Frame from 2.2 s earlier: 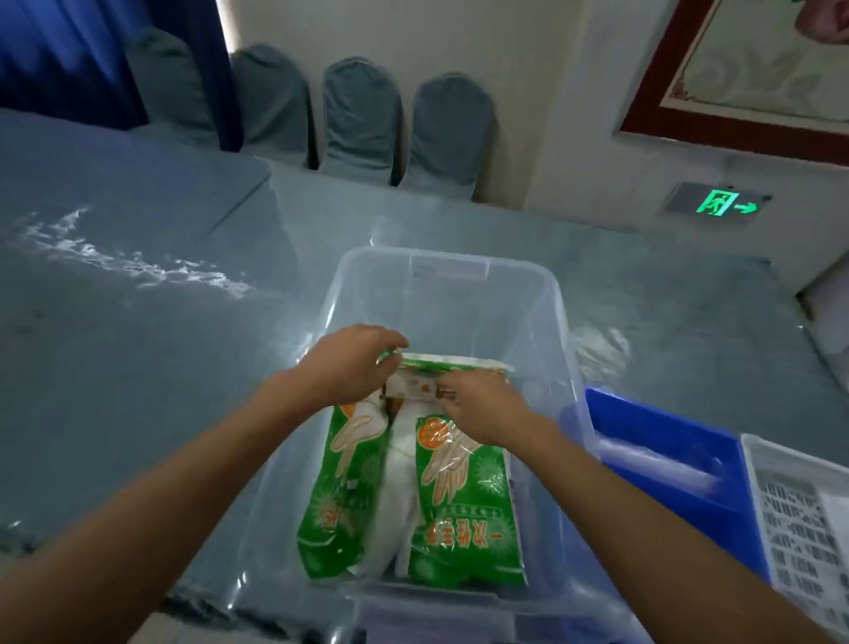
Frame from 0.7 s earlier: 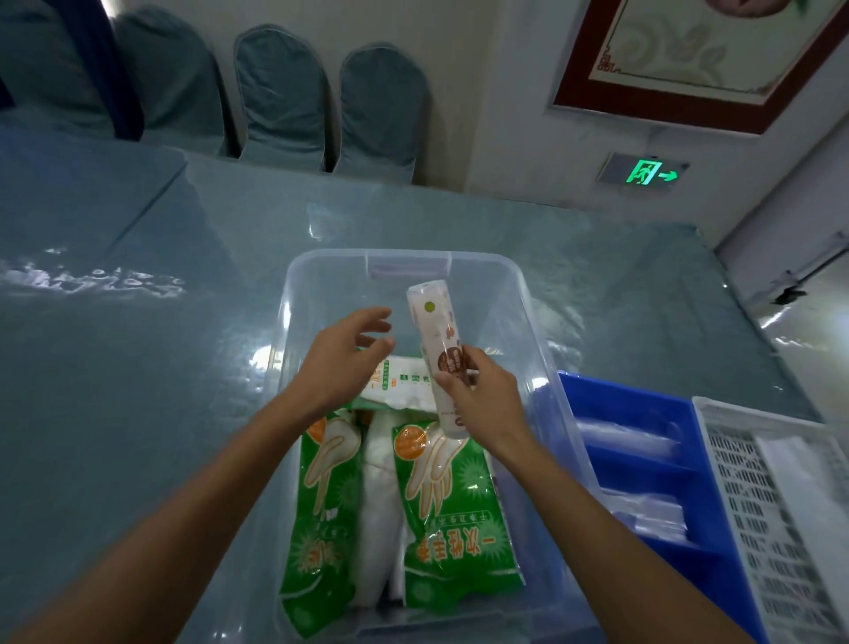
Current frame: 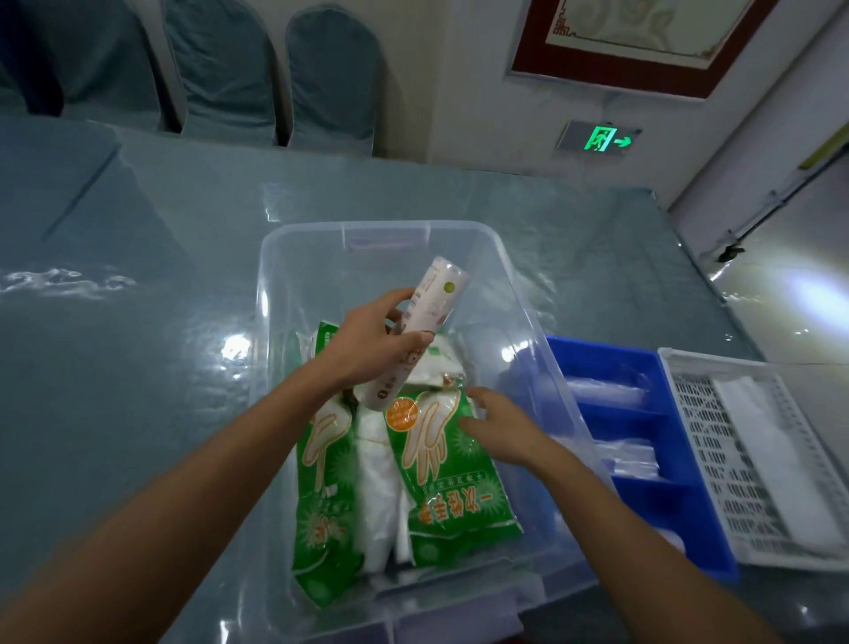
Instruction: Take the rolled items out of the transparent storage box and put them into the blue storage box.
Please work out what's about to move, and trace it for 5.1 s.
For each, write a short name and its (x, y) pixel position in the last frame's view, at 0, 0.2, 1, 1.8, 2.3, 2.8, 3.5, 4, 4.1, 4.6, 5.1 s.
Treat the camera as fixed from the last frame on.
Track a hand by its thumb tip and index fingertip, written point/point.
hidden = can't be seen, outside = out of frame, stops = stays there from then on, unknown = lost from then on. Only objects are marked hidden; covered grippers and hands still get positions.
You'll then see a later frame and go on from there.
printed roll of plastic bags: (414, 332) (413, 337) (405, 352) (402, 339) (418, 313) (621, 313) (737, 487) (661, 516) (656, 520) (641, 507) (639, 507)
printed roll of plastic bags: hidden hidden (473, 458) (470, 452) (498, 364) (734, 373) outside (747, 503) (730, 500) (691, 488) (674, 470)
green disposable glove packet: (448, 471) (445, 473) (410, 458) stops
left hand: (431, 332)/(419, 287) (429, 335)/(420, 292) (424, 351)/(418, 309) (418, 339)/(408, 302) (432, 301)/(420, 269) (649, 303)/(627, 253) (733, 499)/(735, 470) (668, 528)/(661, 499) (663, 529)/(655, 507) (637, 518)/(635, 489) (632, 545)/(635, 517)
right hand: (461, 420)/(453, 398) (448, 459)/(448, 430) (461, 452)/(468, 421) (451, 458)/(460, 419) (475, 364)/(509, 307) (729, 365)/(775, 310) outside (755, 530)/(757, 479) (734, 527)/(735, 477) (708, 514)/(700, 467) (695, 497)/(681, 453)

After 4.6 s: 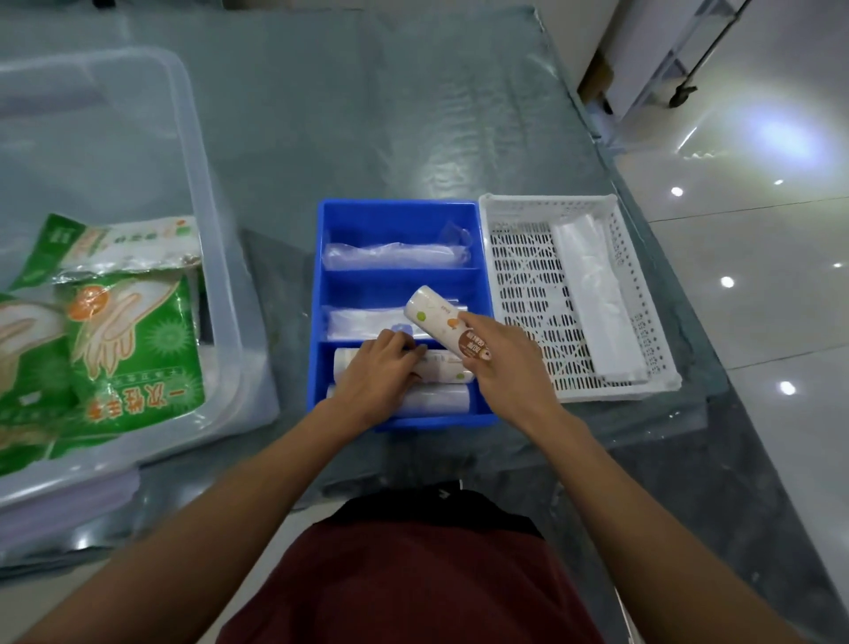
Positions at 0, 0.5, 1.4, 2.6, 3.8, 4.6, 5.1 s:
printed roll of plastic bags: (463, 337) (436, 322) (461, 297) (392, 390) (405, 392) stops
plain white plastic roll: (411, 400) (412, 402) (440, 370) (371, 316) (427, 377) (382, 381) (382, 381)
left hand: (415, 377)/(421, 349) (403, 402)/(415, 376) (434, 385)/(433, 348) (365, 327)/(360, 289) (421, 391)/(430, 352) (317, 278)/(316, 257) outside
right hand: (469, 360)/(465, 314) (457, 346)/(445, 302) (493, 325)/(481, 280) (412, 398)/(381, 376) (465, 387)/(443, 361) (384, 264)/(362, 248) (67, 338)/(51, 316)

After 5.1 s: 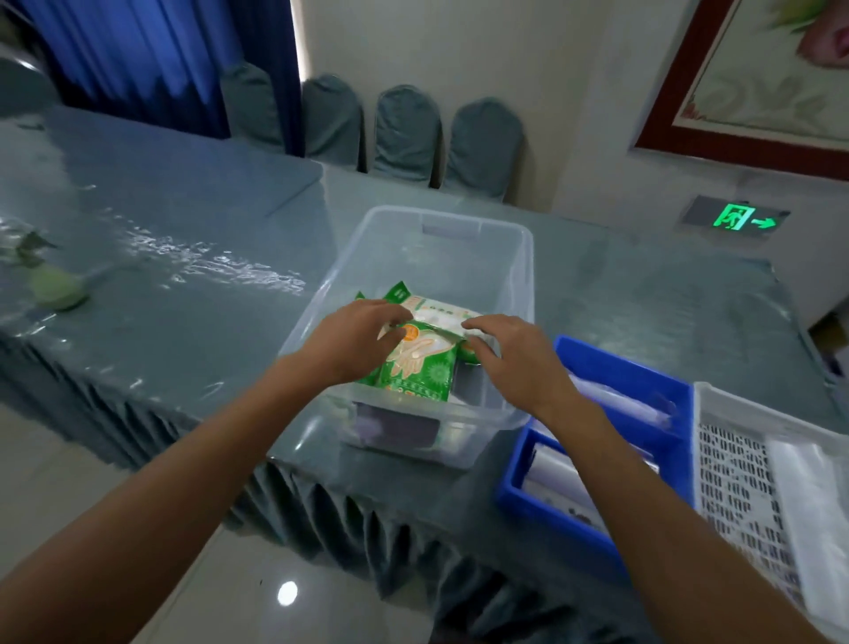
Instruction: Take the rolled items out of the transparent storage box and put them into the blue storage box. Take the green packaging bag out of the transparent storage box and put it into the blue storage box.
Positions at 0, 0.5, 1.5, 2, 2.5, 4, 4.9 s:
green disposable glove packet: (435, 316) (435, 316) (437, 302) (441, 275) (440, 247) (419, 229) (432, 200)
green disposable glove packet: (418, 363) (418, 363) (418, 363) (418, 363) (418, 363) (456, 287) (437, 269)
left hand: (403, 330)/(410, 318) (404, 309)/(410, 303) (417, 301)/(420, 297) (417, 282)/(420, 283) (412, 245)/(415, 237) (399, 230)/(400, 221) (412, 234)/(414, 234)
right hand: (473, 341)/(465, 329) (442, 322)/(440, 308) (448, 332)/(445, 323) (472, 272)/(464, 271) (471, 268)/(459, 258) (477, 269)/(481, 258) (458, 239)/(455, 224)

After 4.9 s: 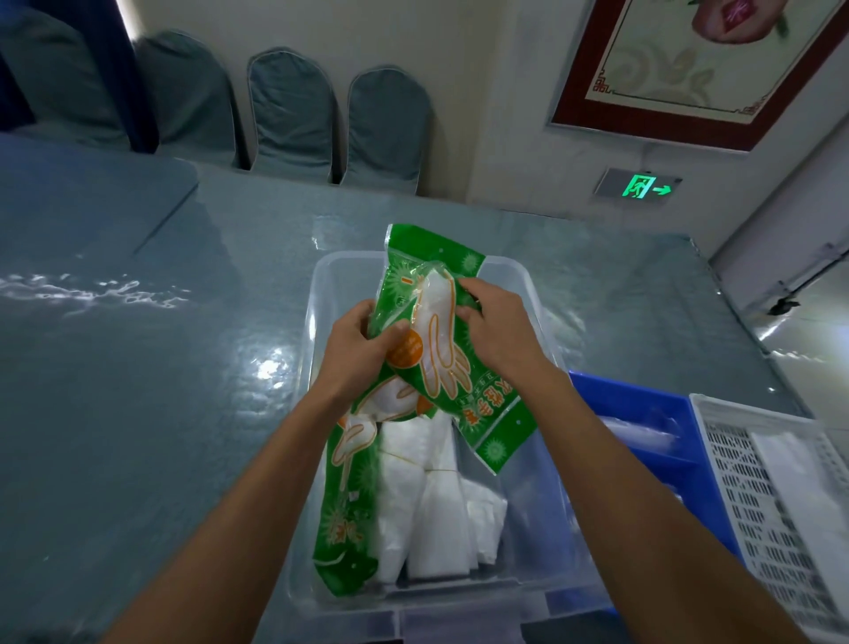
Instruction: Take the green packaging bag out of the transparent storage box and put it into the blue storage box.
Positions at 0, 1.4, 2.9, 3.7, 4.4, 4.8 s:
green disposable glove packet: (417, 259) (384, 288) (615, 322) (790, 443) (716, 379) (687, 366)
green disposable glove packet: (451, 365) (464, 294) (630, 339) (847, 480) (731, 392) (701, 374)
left hand: (403, 316)/(400, 312) (375, 305)/(380, 295) (584, 317)/(583, 307) (777, 456)/(781, 452) (700, 402)/(706, 402) (620, 437)/(608, 418)
right hand: (461, 308)/(450, 285) (477, 311)/(499, 298) (661, 349)/(682, 331) outside (766, 393)/(774, 387) (733, 380)/(733, 369)

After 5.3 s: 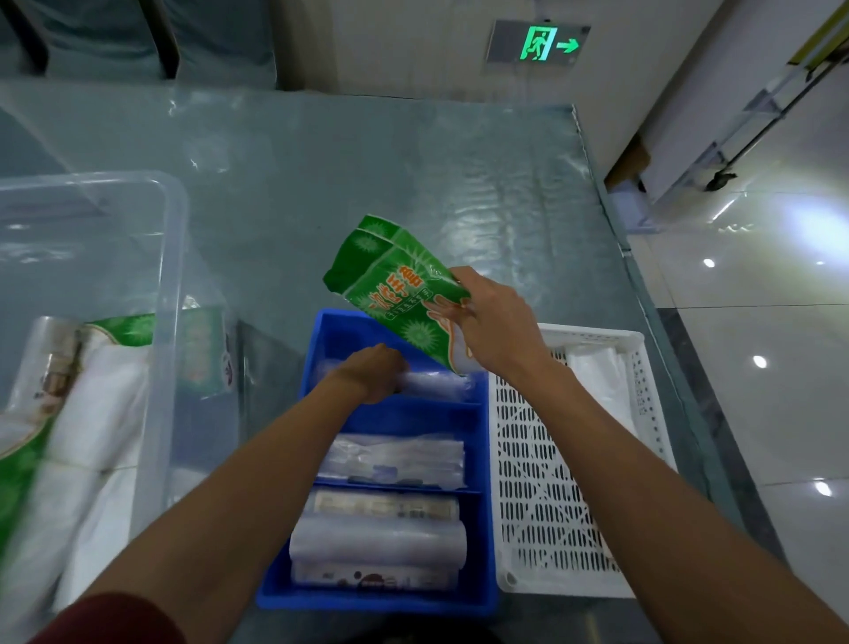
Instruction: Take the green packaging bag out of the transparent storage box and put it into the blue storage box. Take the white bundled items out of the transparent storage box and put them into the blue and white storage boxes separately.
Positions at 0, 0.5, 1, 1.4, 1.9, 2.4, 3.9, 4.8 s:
green disposable glove packet: (415, 285) (371, 293) (380, 320) (376, 309) (407, 308) stops
green disposable glove packet: (405, 297) (362, 309) (376, 341) (375, 333) (389, 339) stops
bundle of clear plastic gloves: (414, 382) (405, 385) (405, 388) (405, 380) (404, 382) (403, 387) (374, 394) (374, 394)
left hand: (392, 385)/(391, 387) (397, 385)/(402, 391) (395, 389)/(411, 387) (389, 376)/(405, 377) (389, 376)/(401, 378) (380, 374)/(383, 373) (182, 354)/(194, 334) outside
right hand: (447, 303)/(447, 281) (399, 307)/(398, 281) (409, 341)/(403, 319) (407, 336)/(395, 300) (424, 389)/(421, 368) (448, 386)/(439, 383) (280, 343)/(271, 323) (41, 414)/(56, 388)

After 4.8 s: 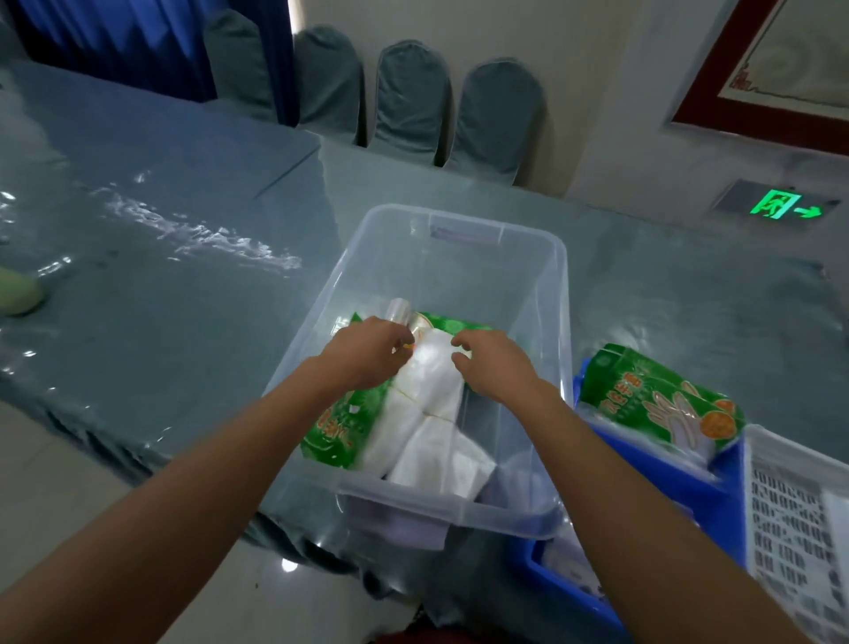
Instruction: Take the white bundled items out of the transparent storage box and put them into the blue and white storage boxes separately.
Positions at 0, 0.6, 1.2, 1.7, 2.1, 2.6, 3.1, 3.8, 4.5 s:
green disposable glove packet: (348, 412) (348, 412) (348, 412) (348, 412) (375, 411) (371, 396) (363, 395) (421, 378) (462, 367)
rubber-banded bundle of white bags: (418, 412) (421, 410) (419, 406) (428, 395) (456, 380) (456, 373) stops
left hand: (410, 347)/(413, 346) (432, 341)/(434, 335) (413, 353)/(426, 351) (415, 353)/(425, 348) (410, 362)/(417, 360) (413, 342)/(426, 339) (415, 313)/(426, 312) (419, 317)/(427, 314) (416, 322)/(422, 318)
right hand: (455, 354)/(453, 342) (453, 390)/(460, 381) (420, 379)/(438, 391) (437, 372)/(456, 363) (476, 345)/(491, 335) (427, 378)/(431, 356) (372, 402)/(381, 376) (457, 367)/(440, 354) (382, 421)/(373, 406)

